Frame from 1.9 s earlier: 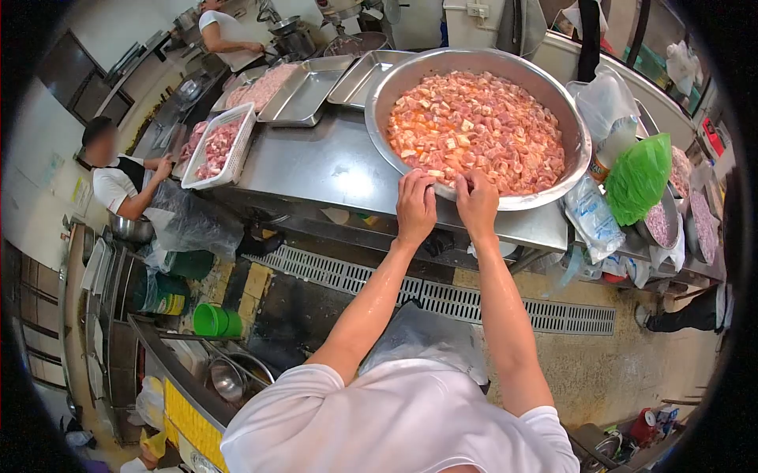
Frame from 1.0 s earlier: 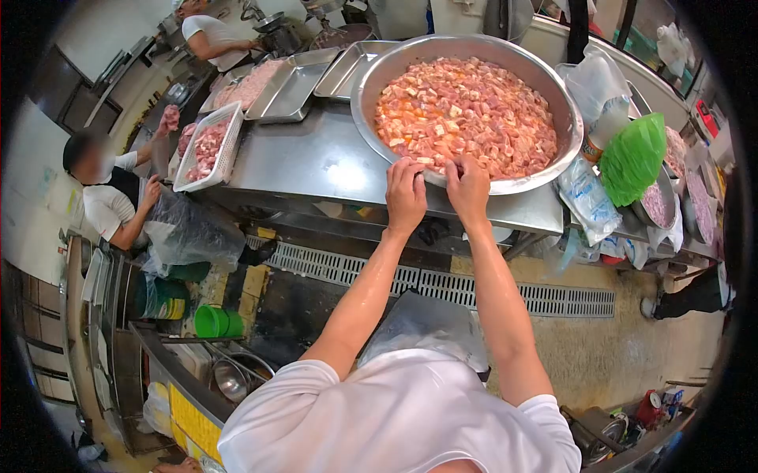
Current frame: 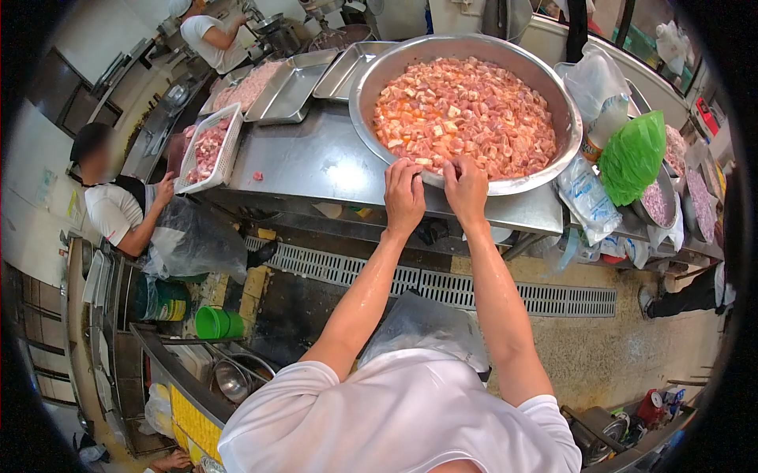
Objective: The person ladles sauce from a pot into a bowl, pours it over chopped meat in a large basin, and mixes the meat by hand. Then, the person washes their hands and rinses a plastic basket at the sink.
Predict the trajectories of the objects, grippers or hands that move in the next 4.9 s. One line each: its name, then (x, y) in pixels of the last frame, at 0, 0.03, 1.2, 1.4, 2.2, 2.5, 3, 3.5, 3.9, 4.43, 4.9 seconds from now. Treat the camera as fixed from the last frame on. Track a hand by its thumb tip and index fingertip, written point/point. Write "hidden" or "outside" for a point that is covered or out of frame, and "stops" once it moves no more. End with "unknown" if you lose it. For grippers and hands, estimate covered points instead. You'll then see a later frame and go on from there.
left hand: (419, 177)/(420, 169) (419, 177)/(420, 169) (419, 178)/(421, 168) (419, 175)/(419, 167) (433, 173)/(433, 169) (437, 179)/(436, 173) stops
right hand: (448, 161)/(452, 167) (448, 161)/(453, 167) (449, 161)/(453, 167) (449, 161)/(452, 164) (479, 150)/(482, 157) (476, 156)/(479, 159) stops

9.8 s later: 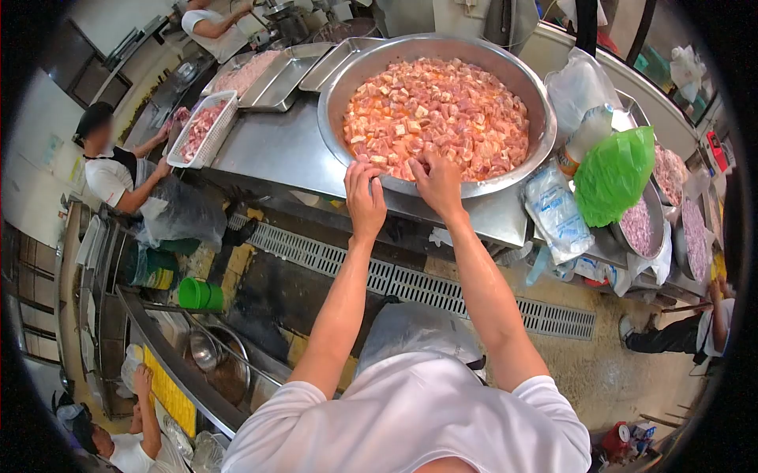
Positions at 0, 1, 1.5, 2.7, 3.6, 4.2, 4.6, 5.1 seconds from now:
small steel mixing bowl: hidden hidden hidden (237, 132) (237, 132) (237, 132) (235, 129) (247, 147)
left hand: (377, 180)/(377, 172) (378, 179)/(379, 172) (387, 188)/(386, 179) (457, 261)/(457, 254) (442, 253)/(441, 248) (303, 183)/(307, 182) (236, 144)/(245, 149) (250, 181)/(252, 174)
right hand: (413, 162)/(420, 166) (413, 162)/(420, 166) (421, 163)/(425, 168) (481, 245)/(476, 239) (472, 214)/(465, 211) (393, 160)/(391, 159) (365, 159)/(366, 160) (368, 201)/(369, 202)

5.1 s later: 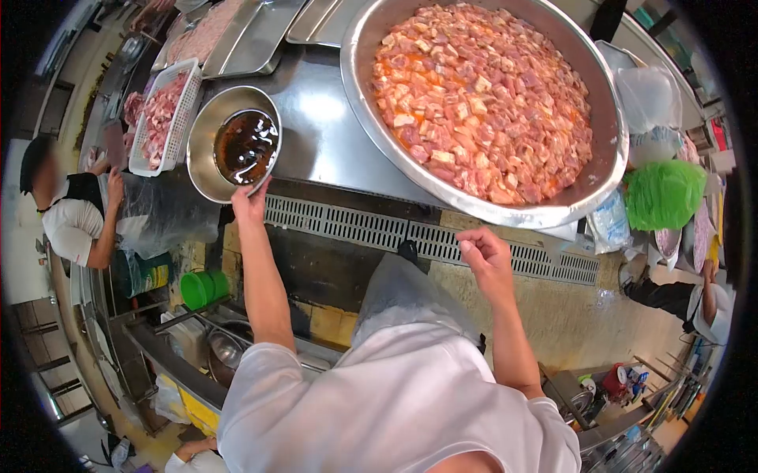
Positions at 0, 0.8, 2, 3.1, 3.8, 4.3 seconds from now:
small steel mixing bowl: (235, 144) (488, 312) (618, 363) (611, 374) (612, 366) (611, 367)
round steel pot lid: hidden (575, 410) (575, 410) (574, 407) (596, 408) (594, 408)
left hand: (249, 186)/(247, 172) (430, 332)/(432, 323) (610, 337)/(611, 332) (610, 354)/(610, 352) stops
right hand: (462, 244)/(458, 240) (545, 347)/(545, 341) (611, 394)/(609, 395) (574, 406)/(570, 414) (596, 408)/(595, 411) (591, 410)/(592, 415)

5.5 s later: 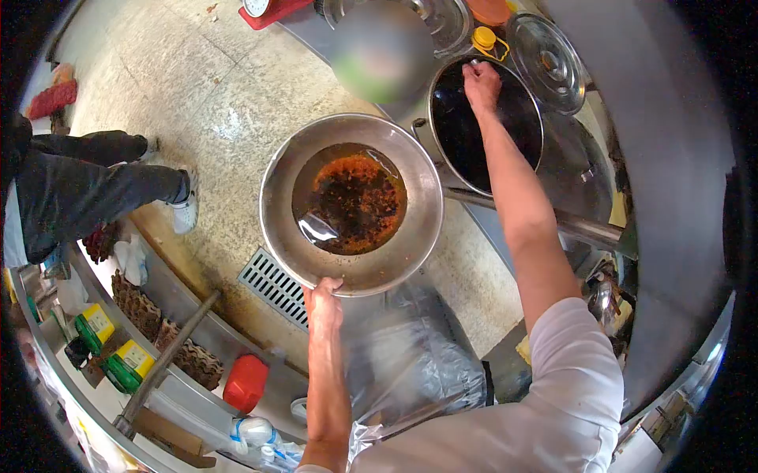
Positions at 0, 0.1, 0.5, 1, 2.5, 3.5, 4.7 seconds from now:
small steel mixing bowl: (352, 205) (353, 205) (360, 210) (365, 211) (396, 178) (368, 191) (387, 181)
metal ladle: (471, 66) (458, 90) (466, 114) (458, 130) (504, 139) (486, 132) (506, 120)
left hand: (334, 282)/(318, 256) (336, 282)/(319, 257) (339, 284)/(322, 259) (343, 289)/(325, 263) (365, 252)/(357, 230) (341, 268)/(328, 237) (361, 256)/(352, 232)
right hand: (463, 68)/(472, 70) (472, 69)/(479, 74) (488, 97)/(494, 95) (467, 136)/(466, 137) (523, 212)/(515, 213) (481, 149)/(483, 150) (523, 157)/(516, 162)

